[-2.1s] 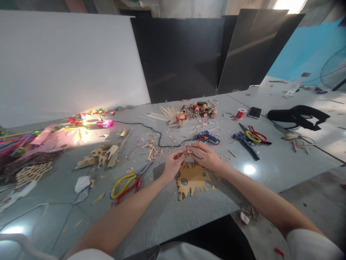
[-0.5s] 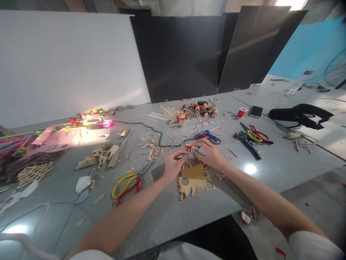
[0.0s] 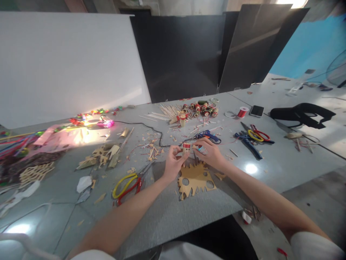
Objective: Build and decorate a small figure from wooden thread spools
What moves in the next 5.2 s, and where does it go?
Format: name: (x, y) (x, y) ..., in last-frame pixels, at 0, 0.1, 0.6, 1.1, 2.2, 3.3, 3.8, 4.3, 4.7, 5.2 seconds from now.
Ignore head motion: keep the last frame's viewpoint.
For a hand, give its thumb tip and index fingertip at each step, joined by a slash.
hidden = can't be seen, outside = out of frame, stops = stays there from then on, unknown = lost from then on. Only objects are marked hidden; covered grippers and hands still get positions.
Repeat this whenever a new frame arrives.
left hand: (189, 153)/(181, 151) (189, 153)/(181, 148) (188, 153)/(182, 143) (187, 152)/(182, 143) (189, 155)/(184, 144) stops
right hand: (195, 149)/(192, 145) (194, 149)/(193, 146) (191, 152)/(191, 152) (189, 156)/(189, 155) (188, 157)/(189, 157) stops

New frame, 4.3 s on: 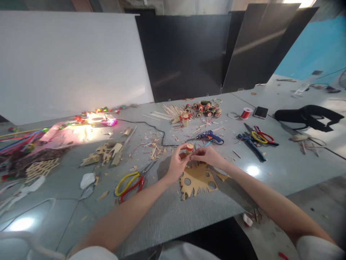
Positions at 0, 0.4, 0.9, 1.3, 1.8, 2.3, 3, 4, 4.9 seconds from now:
right hand: (190, 157)/(192, 159) (190, 157)/(192, 159) (190, 157)/(192, 160) (190, 156)/(193, 160) (190, 156)/(192, 160) (191, 157)/(191, 158) (195, 149)/(195, 146) (197, 155)/(189, 151) (197, 155)/(190, 154)

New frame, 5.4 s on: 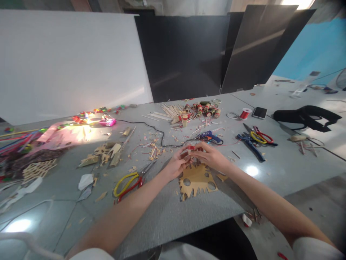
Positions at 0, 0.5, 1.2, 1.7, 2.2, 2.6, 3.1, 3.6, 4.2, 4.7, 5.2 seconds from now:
left hand: (191, 157)/(190, 146) (190, 157)/(190, 146) (190, 157)/(189, 145) (189, 156)/(188, 145) (189, 156)/(189, 145) (190, 155)/(189, 146) (190, 153)/(189, 144) (194, 153)/(192, 146) (193, 152)/(192, 146) stops
right hand: (196, 155)/(189, 156) (195, 157)/(189, 156) (195, 159)/(188, 156) (196, 152)/(191, 142) (195, 152)/(190, 145) (194, 154)/(188, 145) (194, 152)/(189, 142) stops

